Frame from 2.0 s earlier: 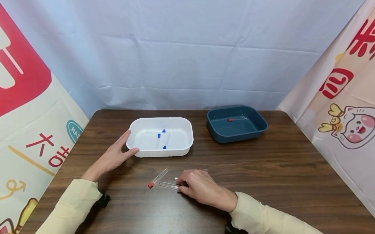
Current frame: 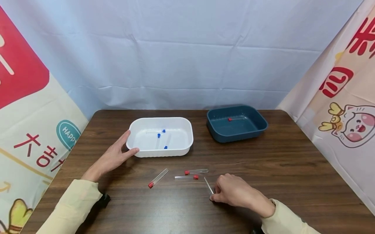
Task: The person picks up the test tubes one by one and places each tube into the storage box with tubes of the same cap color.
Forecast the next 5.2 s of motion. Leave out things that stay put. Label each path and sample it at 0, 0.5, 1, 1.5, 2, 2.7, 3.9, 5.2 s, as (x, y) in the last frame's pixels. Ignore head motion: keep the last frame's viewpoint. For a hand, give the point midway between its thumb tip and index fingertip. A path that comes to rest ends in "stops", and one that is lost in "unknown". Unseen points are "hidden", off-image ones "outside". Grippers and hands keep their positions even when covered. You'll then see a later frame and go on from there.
blue-capped test tube: (210, 188) (216, 180) (216, 177) (217, 176) (221, 176) (217, 176) (217, 176) (191, 134)
right hand: (221, 199) (224, 192) (222, 186) (221, 179) (221, 171) (222, 173) (219, 176) (192, 135)

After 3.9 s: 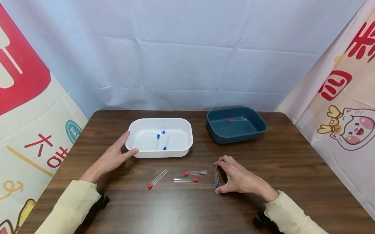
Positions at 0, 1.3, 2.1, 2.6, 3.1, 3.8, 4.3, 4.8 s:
blue-capped test tube: (217, 177) (191, 135) (177, 129) (175, 132) (175, 138) stops
right hand: (219, 177) (192, 136) (180, 130) (178, 131) (180, 130) (193, 127) (213, 124) (242, 119)

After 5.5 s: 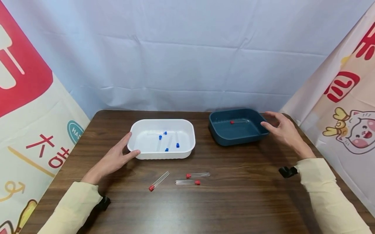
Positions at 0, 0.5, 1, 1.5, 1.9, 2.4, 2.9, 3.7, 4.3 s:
dark teal storage box: (239, 127) (239, 127) (239, 127) (240, 127) (238, 130) (237, 132) (235, 135) (233, 139) (231, 142)
right hand: (267, 118) (270, 119) (269, 120) (269, 122) (268, 127) (266, 131) (264, 138) (263, 144) (262, 145)

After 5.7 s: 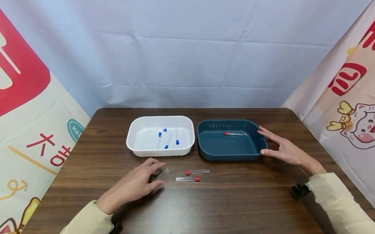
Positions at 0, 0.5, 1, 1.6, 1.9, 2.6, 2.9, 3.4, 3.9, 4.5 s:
red-capped test tube: (159, 177) (159, 177) (161, 178) (162, 179) (163, 179) (163, 179) (163, 180) (162, 180) (164, 177) (185, 152)
left hand: (169, 173) (168, 173) (167, 176) (170, 175) (170, 174) (168, 175) (169, 178) (169, 179) (171, 176) (193, 153)

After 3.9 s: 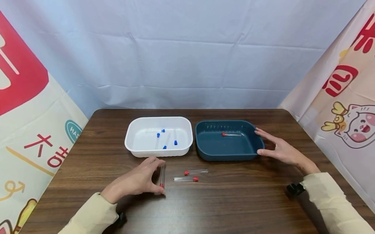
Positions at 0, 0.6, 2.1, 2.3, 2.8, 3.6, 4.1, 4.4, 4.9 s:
red-capped test tube: (163, 177) (184, 152) (211, 127) (213, 126) (216, 130) (220, 136) (218, 143) stops
left hand: (170, 176) (191, 153) (219, 126) (220, 125) (223, 130) (226, 136) (225, 132) (222, 128) (211, 130)

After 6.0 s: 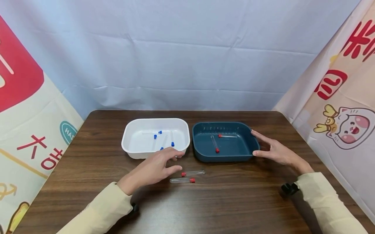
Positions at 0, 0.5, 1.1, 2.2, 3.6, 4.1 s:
red-capped test tube: (183, 181) (183, 181) (183, 180) (188, 188) (192, 193) (192, 192)
left hand: (188, 161) (183, 172) (183, 178) (190, 190) (201, 190) (201, 192)

